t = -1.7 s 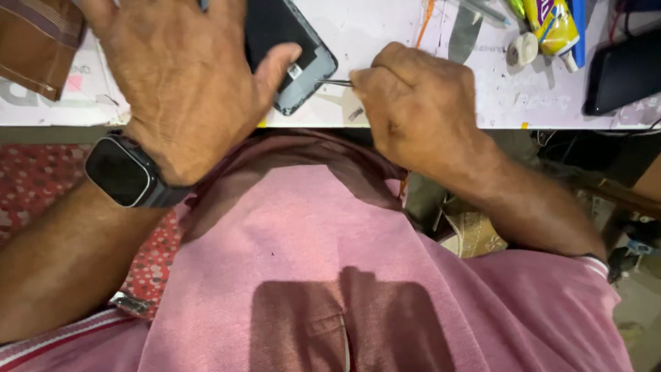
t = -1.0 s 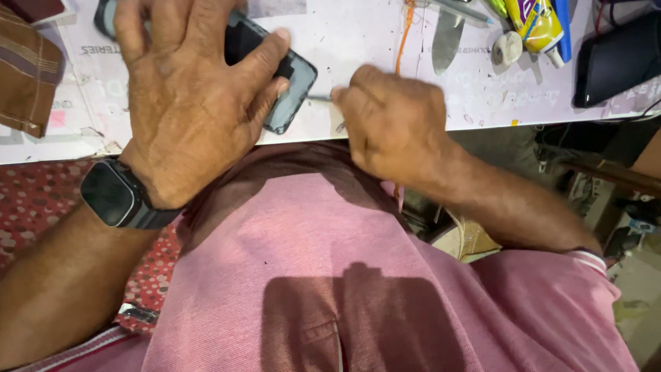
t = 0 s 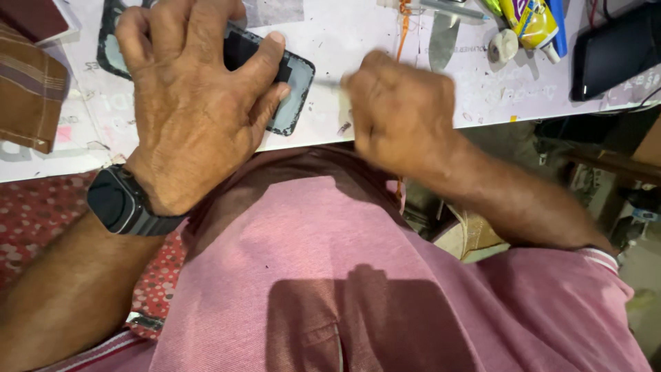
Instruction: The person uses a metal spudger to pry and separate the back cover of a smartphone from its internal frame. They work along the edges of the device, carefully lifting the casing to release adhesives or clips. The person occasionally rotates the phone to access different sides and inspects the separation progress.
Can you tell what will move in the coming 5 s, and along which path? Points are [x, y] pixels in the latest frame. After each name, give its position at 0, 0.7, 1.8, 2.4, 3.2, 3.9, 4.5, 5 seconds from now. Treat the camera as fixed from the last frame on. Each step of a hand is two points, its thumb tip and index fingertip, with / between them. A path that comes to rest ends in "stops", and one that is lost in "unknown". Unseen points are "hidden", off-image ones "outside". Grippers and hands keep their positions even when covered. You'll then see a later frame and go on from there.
dark smartphone back cover: [229, 59] [226, 61] [230, 52] [227, 52] [234, 50] [231, 56] [227, 57] [225, 43]
metal tweezers (prying tool): [337, 84] [340, 81] [325, 111] [329, 104] [332, 111] [337, 94] [325, 50] [321, 100]
left hand: [271, 95]/[271, 50] [269, 97]/[269, 50] [265, 90]/[264, 47] [266, 92]/[266, 48] [269, 90]/[268, 45] [274, 99]/[274, 55] [278, 101]/[274, 56] [238, 95]/[254, 71]
right hand: [357, 90]/[355, 88] [367, 96]/[359, 93] [348, 110]/[351, 112] [347, 110]/[352, 112] [357, 113]/[352, 107] [360, 90]/[356, 92] [357, 63]/[354, 65] [338, 99]/[338, 95]

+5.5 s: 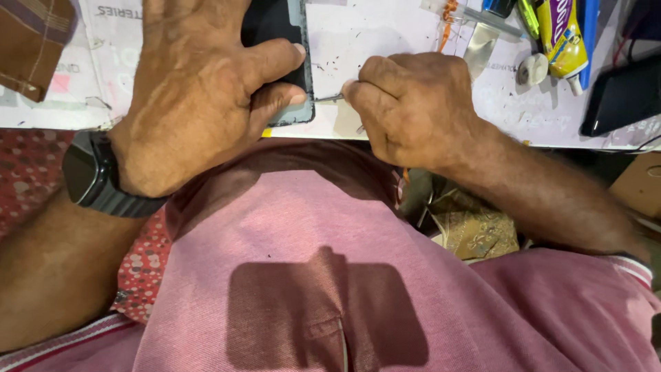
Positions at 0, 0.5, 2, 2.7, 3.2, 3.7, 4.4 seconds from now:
dark smartphone back cover: [264, 23] [262, 24] [262, 18] [256, 15] [249, 19] [247, 42] [374, 51]
metal tweezers (prying tool): [337, 97] [332, 108] [330, 102] [324, 100] [362, 61] [385, 39] [493, 81]
left hand: [298, 99]/[292, 64] [294, 103]/[286, 67] [269, 77]/[272, 54] [280, 83]/[270, 55] [266, 93]/[266, 69] [268, 147]/[278, 97] [346, 141]/[340, 146]
right hand: [357, 98]/[350, 91] [352, 104]/[342, 95] [355, 104]/[346, 98] [347, 102]/[336, 91] [378, 70]/[377, 60] [394, 69]/[391, 33] [364, 103]/outside

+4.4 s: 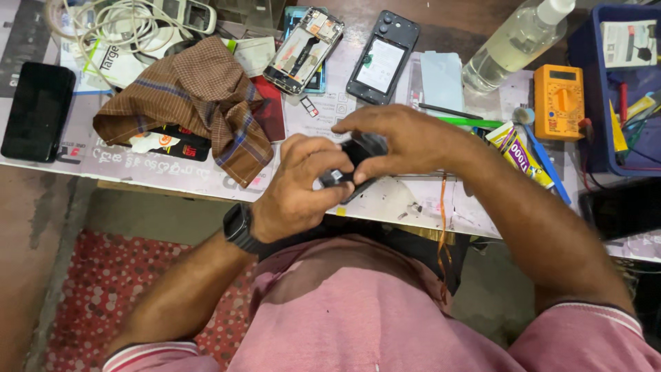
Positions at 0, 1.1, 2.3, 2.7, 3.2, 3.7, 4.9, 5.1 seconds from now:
dark smartphone back cover: [358, 160] [367, 150] [360, 149] [358, 143] [363, 144] [373, 155] [367, 139] [365, 135]
left hand: [348, 194]/[344, 193] [328, 150]/[330, 152] [315, 148]/[315, 145] [316, 133]/[317, 137] [321, 133]/[322, 136] [327, 137]/[328, 132] [331, 120]/[333, 124] [330, 115]/[333, 117]
right hand: [358, 183]/[335, 127] [364, 138]/[364, 133] [353, 154]/[360, 131] [353, 152]/[365, 139] [358, 154]/[371, 142] [356, 162]/[366, 150] [357, 149]/[364, 137] [358, 144]/[366, 135]

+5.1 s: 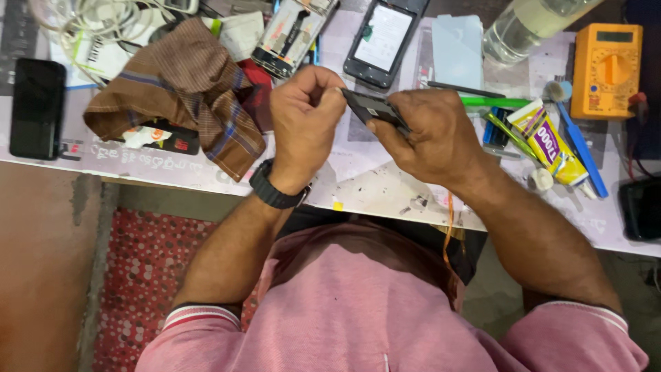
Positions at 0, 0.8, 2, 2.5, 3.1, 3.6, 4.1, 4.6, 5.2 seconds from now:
dark smartphone back cover: [380, 114] [377, 120] [381, 149] [383, 144] [383, 147] [385, 146] [387, 144] [384, 144] [395, 140]
left hand: [340, 89]/[343, 91] [332, 82]/[333, 86] [340, 112]/[341, 116] [342, 104]/[346, 110] [342, 107]/[339, 110] [331, 105]/[336, 121] [343, 104]/[345, 102] [341, 106]/[346, 106] [343, 112]/[351, 119]
right hand: [371, 125]/[382, 114] [368, 118]/[382, 113] [366, 140]/[369, 127] [370, 129]/[379, 129] [371, 128]/[380, 127] [375, 127]/[382, 123] [373, 132]/[376, 123] [371, 130]/[374, 123] [384, 118]/[394, 112]

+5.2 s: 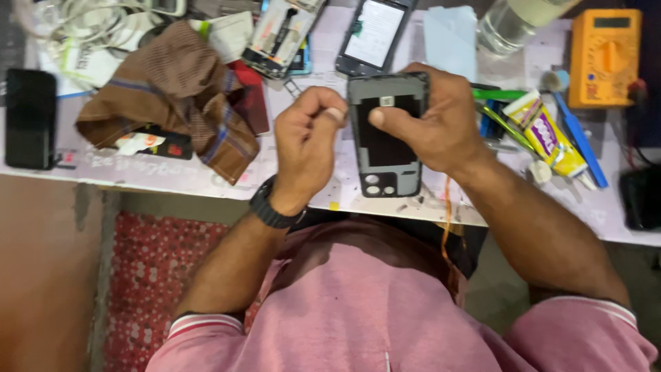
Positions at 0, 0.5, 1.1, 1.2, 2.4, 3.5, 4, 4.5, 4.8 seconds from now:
dark smartphone back cover: [388, 135] [383, 140] [387, 156] [385, 165] [368, 162] [286, 150] [242, 139] [222, 143] [218, 142]
metal tweezers (prying tool): hidden hidden hidden hidden hidden [404, 144] [411, 144] [419, 145] [419, 145]
left hand: [334, 108]/[342, 115] [335, 98]/[333, 104] [347, 109]/[333, 121] [343, 108]/[325, 128] [328, 110]/[311, 140] [243, 103]/[250, 124] [222, 110]/[232, 129] [202, 113]/[216, 130] [196, 117]/[212, 132]
right hand: [376, 113]/[387, 106] [369, 125]/[375, 112] [362, 147]/[371, 136] [361, 155]/[370, 144] [359, 129]/[359, 135] [397, 143]/[404, 140] [371, 171]/[381, 139] [323, 246]/[318, 181] [318, 183]/[336, 130]

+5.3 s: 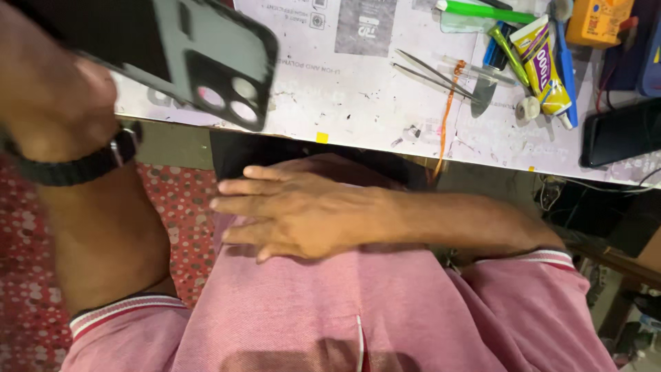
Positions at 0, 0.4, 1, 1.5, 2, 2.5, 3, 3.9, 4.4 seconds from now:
dark smartphone back cover: [139, 41] [303, 63] [273, 65] [289, 103] [286, 99] [301, 89] [288, 81] [300, 56] [300, 56]
metal tweezers (prying tool): [436, 77] [436, 77] [436, 77] [436, 77] [436, 77] [379, 67] [369, 65] [337, 98] [330, 121]
left hand: outside/[68, 5] outside outside [188, 36]/outside [230, 23]/[314, 62] [292, 32]/[296, 47] [285, 60]/[280, 48] [323, 110]/[316, 87] [237, 146]/[207, 162]
right hand: [265, 207]/[238, 169] [345, 112]/[353, 89] [338, 149]/[368, 77] [316, 93]/outside unknown

